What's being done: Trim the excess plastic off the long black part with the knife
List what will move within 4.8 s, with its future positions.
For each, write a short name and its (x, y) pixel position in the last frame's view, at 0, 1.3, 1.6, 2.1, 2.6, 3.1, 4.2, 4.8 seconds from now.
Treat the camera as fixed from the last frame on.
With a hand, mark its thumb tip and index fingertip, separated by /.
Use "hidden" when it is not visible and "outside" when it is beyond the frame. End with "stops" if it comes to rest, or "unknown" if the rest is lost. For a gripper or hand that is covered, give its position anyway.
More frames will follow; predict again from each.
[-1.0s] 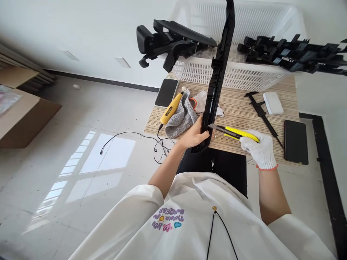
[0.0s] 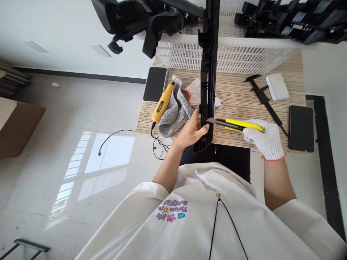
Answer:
long black plastic part: (209, 71) (222, 73) (223, 74) (218, 89) (217, 88) (222, 87) (231, 78) (231, 76)
yellow utility knife: (237, 125) (241, 123) (237, 126) (245, 118) stops
left hand: (213, 124)/(209, 112) (216, 123)/(209, 118) (214, 120)/(208, 117) (224, 117)/(219, 114) (226, 112)/(219, 111) (220, 118)/(215, 116) (220, 119)/(222, 109) (219, 118)/(223, 110)
right hand: (242, 129)/(244, 125) (244, 128)/(243, 122) (241, 130)/(241, 124) (248, 124)/(247, 124) (251, 116)/(248, 122) (250, 117)/(251, 124) (251, 116)/(252, 118) (251, 116)/(251, 117)

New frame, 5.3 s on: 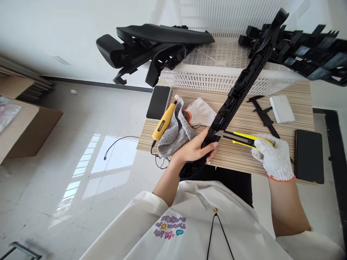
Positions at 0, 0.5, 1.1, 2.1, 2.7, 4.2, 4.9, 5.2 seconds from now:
long black plastic part: (233, 101) (230, 105) (226, 113) (227, 105) (224, 94) (218, 104) (213, 107) (215, 107)
yellow utility knife: (244, 139) (243, 139) (244, 140) (241, 146) (235, 145) (232, 161) (227, 153) (227, 153)
left hand: (218, 144)/(223, 134) (219, 145)/(218, 139) (219, 148)/(216, 141) (218, 145)/(214, 142) (213, 140)/(211, 133) (215, 146)/(211, 141) stops
right hand: (251, 140)/(251, 139) (251, 142)/(251, 140) (252, 142)/(253, 142) (244, 152)/(241, 147) (233, 154)/(232, 140) (232, 164)/(229, 148) (227, 158)/(222, 143) (226, 158)/(223, 143)

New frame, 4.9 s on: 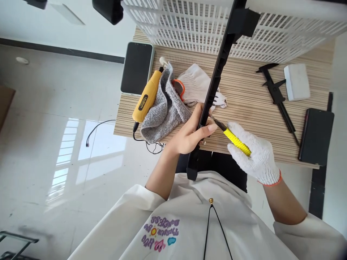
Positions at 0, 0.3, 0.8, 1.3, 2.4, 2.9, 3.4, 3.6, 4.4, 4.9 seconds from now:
long black plastic part: (218, 72) (221, 71) (223, 70) (225, 69) (220, 90) (218, 93) (223, 96) (220, 96) (216, 99) (212, 97)
yellow utility knife: (231, 136) (231, 137) (231, 139) (229, 143) (240, 145) (258, 133) (259, 125) (258, 127) (278, 124) (254, 142)
left hand: (216, 126)/(212, 118) (218, 127)/(212, 120) (219, 128)/(211, 121) (219, 129)/(212, 121) (218, 130)/(218, 106) (215, 123)/(220, 119) (214, 121)/(215, 120) (210, 119)/(215, 121) (209, 121)/(209, 120) unknown
right hand: (230, 143)/(225, 125) (229, 143)/(227, 124) (230, 144)/(225, 127) (228, 148)/(224, 130) (240, 151)/(237, 129) (251, 135)/(247, 137) (251, 133)/(249, 131) (251, 133)/(248, 130) (264, 137)/(257, 131) (248, 145)/(242, 139)

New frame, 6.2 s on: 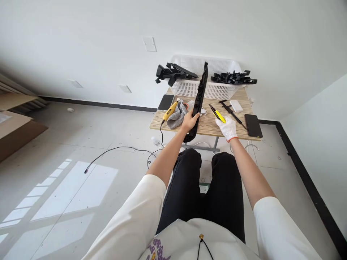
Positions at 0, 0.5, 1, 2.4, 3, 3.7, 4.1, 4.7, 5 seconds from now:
left hand: (199, 112)/(199, 112) (199, 112)/(199, 112) (199, 111)/(199, 112) (197, 110)/(197, 113) (195, 108)/(197, 113) (193, 109)/(195, 113) (192, 108)/(196, 109) (196, 107)/(196, 110) (195, 108)/(195, 108)

